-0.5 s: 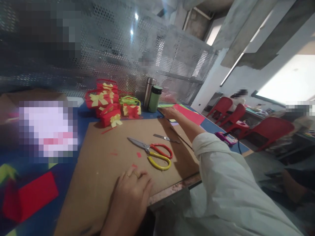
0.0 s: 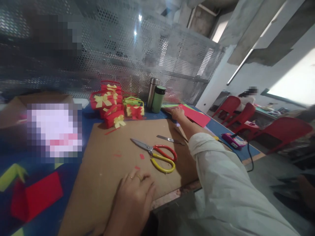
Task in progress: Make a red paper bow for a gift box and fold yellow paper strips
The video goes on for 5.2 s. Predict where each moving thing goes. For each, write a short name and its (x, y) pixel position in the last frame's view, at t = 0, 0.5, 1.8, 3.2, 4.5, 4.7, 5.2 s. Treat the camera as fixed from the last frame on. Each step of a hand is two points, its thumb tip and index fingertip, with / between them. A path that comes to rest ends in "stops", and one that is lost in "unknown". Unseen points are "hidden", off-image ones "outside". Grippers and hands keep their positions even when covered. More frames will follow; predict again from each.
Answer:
yellow paper sheet: hidden hidden (129, 179) (131, 171) (156, 157) (159, 154) (158, 154)
scissors with red and yellow handles: (156, 154) (156, 154) (164, 161) (164, 135) (169, 130) stops
left hand: (150, 182)/(154, 186) (149, 182)/(154, 185) (101, 233)/(108, 230) (111, 213)/(121, 207) unknown

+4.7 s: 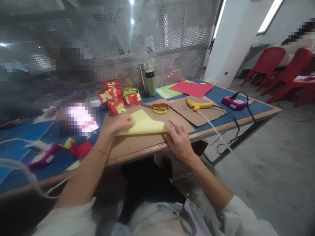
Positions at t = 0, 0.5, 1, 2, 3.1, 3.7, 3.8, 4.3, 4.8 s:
left hand: (135, 124)/(128, 124) (137, 124)/(133, 126) (138, 123)/(136, 126) stops
right hand: (166, 135)/(163, 125) (166, 144)/(162, 132) (176, 132)/(170, 127) (172, 136)/(167, 133) (174, 138)/(170, 135) (174, 140)/(169, 136) stops

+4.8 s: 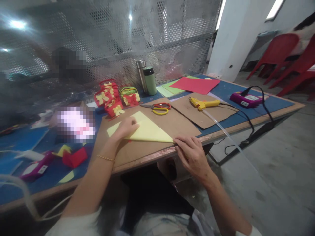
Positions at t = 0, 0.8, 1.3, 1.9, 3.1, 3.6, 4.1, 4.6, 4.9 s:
yellow paper sheet: (144, 129) (145, 129) (147, 129) (151, 130) (148, 130) (147, 129) (135, 108) (131, 110) (131, 109)
left hand: (138, 126)/(136, 127) (138, 126)/(141, 126) (140, 126)/(143, 126) (139, 127)/(143, 127) (139, 126)/(143, 126) (139, 127)/(143, 126) (116, 108)/(113, 106) (114, 111)/(110, 106) (109, 109)/(106, 109)
right hand: (177, 147)/(171, 142) (175, 135)/(171, 133) (146, 110)/(145, 113) (139, 117)/(139, 114) (141, 120)/(148, 121) (143, 122)/(148, 120) (145, 99)/(150, 102) (141, 102)/(144, 104) (143, 101)/(147, 103)

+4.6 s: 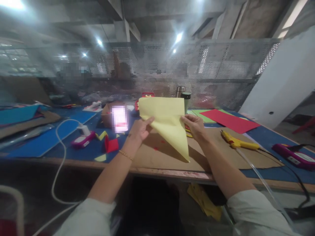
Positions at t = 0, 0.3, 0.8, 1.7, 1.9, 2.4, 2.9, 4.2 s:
yellow paper sheet: (167, 121) (168, 121) (170, 120) (169, 107) (168, 129) (165, 156) (167, 158) (170, 148)
left hand: (154, 117)/(151, 112) (152, 114)/(149, 113) (146, 110)/(148, 114) (145, 113)/(141, 117) (141, 127)/(141, 128) (143, 151)/(146, 154) (133, 156)/(145, 155) (147, 144)/(141, 151)
right hand: (179, 118)/(180, 120) (182, 117)/(183, 120) (181, 118)/(184, 121) (191, 106)/(193, 113) (194, 130)/(192, 134) (187, 164)/(182, 164) (192, 175)/(185, 174) (184, 160)/(192, 173)

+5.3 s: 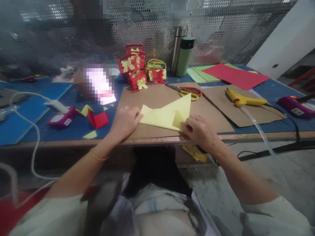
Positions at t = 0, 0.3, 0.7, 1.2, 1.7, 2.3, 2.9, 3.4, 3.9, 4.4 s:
left hand: (141, 114)/(138, 118) (142, 114)/(138, 117) (141, 115)/(139, 113) (140, 118)/(142, 121) (154, 121)/(144, 122) (155, 120)/(144, 121) (155, 121)/(145, 119) stops
right hand: (184, 123)/(187, 131) (184, 124)/(187, 131) (184, 123)/(187, 130) (183, 122)/(188, 130) (183, 122)/(188, 128) (185, 121)/(186, 126) (183, 121)/(188, 127) (184, 121)/(187, 127) (184, 120)/(187, 125) (184, 121)/(186, 125)

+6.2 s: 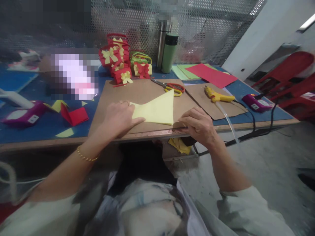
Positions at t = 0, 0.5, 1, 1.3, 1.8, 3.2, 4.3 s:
left hand: (143, 118)/(132, 112) (139, 117)/(131, 112) (127, 113)/(131, 115) (142, 120)/(132, 116) (151, 122)/(136, 111) (108, 111)/(114, 115) (144, 121)/(141, 121)
right hand: (184, 120)/(176, 126) (157, 130)/(154, 129) (153, 132)/(152, 128) (154, 132)/(151, 127) (155, 132)/(151, 129) (155, 132)/(152, 129) (162, 130)/(161, 132)

